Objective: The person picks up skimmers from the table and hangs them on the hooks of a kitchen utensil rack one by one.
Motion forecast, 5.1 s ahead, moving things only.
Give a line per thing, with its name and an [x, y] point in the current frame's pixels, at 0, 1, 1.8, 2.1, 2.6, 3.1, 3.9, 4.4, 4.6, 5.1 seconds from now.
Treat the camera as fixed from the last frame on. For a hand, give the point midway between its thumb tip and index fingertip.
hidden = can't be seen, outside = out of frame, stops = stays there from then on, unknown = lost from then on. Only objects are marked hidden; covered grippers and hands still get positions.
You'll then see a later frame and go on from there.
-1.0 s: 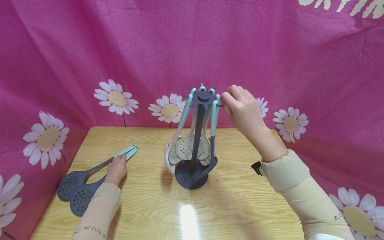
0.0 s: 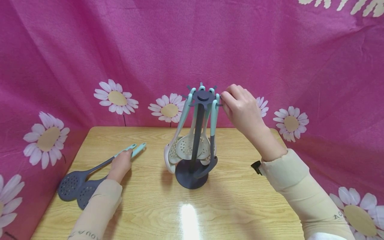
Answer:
dark gray skimmer with mint handle: [108, 177] [138, 140] [149, 140] [155, 142] [164, 144] [170, 145] [179, 143] stops
left hand: [136, 154] [148, 130] [161, 127] [168, 128] [177, 132] [182, 133] [188, 133] [189, 133] [189, 133] [175, 131]

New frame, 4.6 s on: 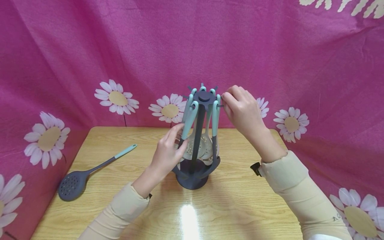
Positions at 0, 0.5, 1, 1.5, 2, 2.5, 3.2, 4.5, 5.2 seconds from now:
dark gray skimmer with mint handle: [95, 169] [95, 169] [95, 169] [95, 169] [95, 169] [95, 169] [95, 170] [107, 161] [127, 146]
left hand: [190, 133] [176, 131] [143, 129] [132, 142] [121, 153] [120, 158] [120, 158] [126, 153] [138, 138]

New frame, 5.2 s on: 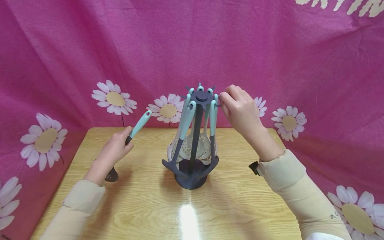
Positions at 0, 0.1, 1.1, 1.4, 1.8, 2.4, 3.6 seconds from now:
dark gray skimmer with mint handle: [124, 147] [125, 145] [160, 154] [176, 156] [188, 155] [194, 155] [198, 147]
left hand: [136, 139] [137, 137] [171, 148] [186, 150] [195, 150] [200, 149] [203, 145]

